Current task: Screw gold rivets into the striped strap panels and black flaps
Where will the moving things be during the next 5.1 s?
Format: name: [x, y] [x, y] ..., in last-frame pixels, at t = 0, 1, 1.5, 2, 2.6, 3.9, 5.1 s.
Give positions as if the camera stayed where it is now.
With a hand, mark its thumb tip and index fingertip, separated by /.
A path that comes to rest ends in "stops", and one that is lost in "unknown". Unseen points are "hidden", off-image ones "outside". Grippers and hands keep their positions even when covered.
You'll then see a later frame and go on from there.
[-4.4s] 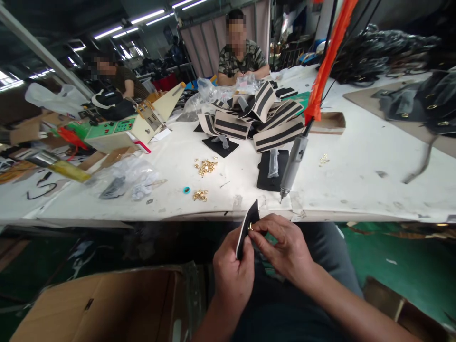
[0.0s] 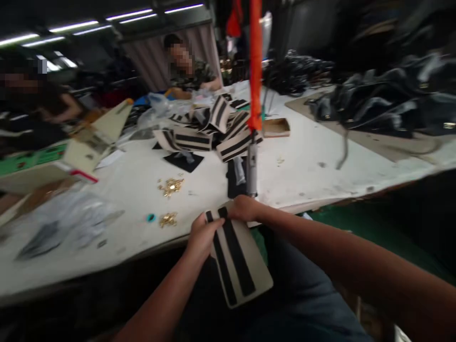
beige panel with black stripes and black reverse: [237, 255] [235, 257] [233, 254] [229, 244] [229, 239] [230, 236] [232, 239]
left hand: [220, 212]/[219, 212] [218, 224]/[209, 207] [221, 221]/[219, 215] stops
right hand: [224, 216]/[226, 209] [224, 219]/[229, 219] [237, 217]/[233, 213] [286, 163]/[283, 160] [286, 164]/[283, 166] stops

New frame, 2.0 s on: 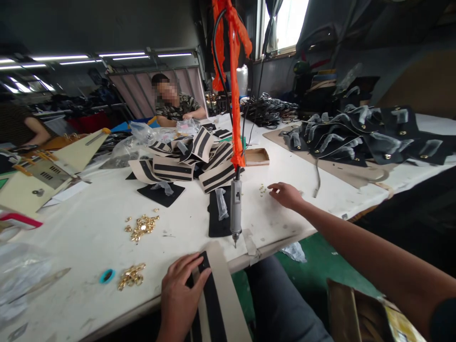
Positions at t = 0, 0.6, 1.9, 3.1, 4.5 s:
beige panel with black stripes and black reverse: [216, 302] [216, 295] stops
right hand: [272, 192]/[269, 189] [272, 193]/[269, 195] [271, 192]/[271, 194] [270, 192]/[270, 194] [281, 204]/[280, 205]

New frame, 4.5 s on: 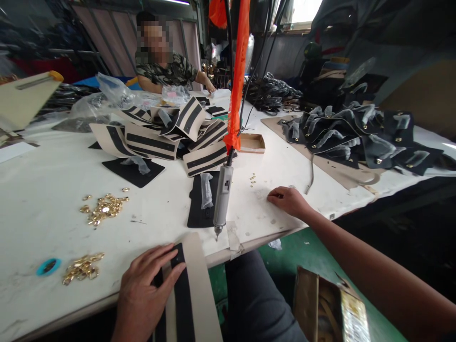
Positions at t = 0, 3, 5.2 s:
beige panel with black stripes and black reverse: [187, 294] [185, 273] [181, 277]
left hand: [181, 264]/[177, 253] [176, 266]/[172, 253] [195, 282]/[182, 267]
right hand: [270, 198]/[269, 199] [255, 179]/[259, 179] unknown

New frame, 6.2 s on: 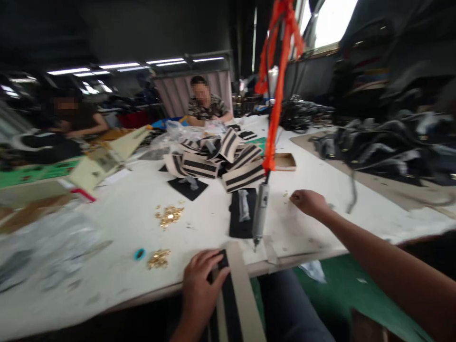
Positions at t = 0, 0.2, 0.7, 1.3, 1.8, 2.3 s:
right hand: [286, 196]/[289, 193] [309, 203]/[307, 204] [304, 210]/[301, 209] [300, 209]/[298, 208] [300, 207]/[299, 209] [296, 200]/[296, 204]

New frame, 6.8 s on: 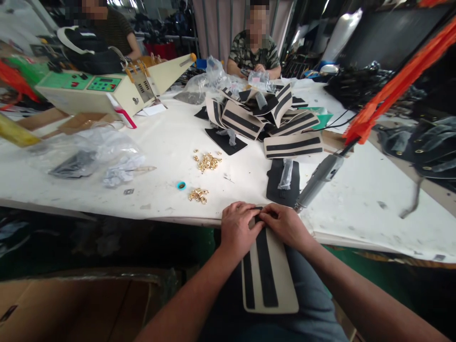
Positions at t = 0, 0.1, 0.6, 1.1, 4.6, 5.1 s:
gray electric screwdriver: [318, 181] [318, 181] [320, 181] [303, 185] hidden hidden
right hand: [262, 212]/[262, 218] [264, 212]/[262, 218] [311, 178]/[314, 180] [272, 186]/[275, 186] unknown

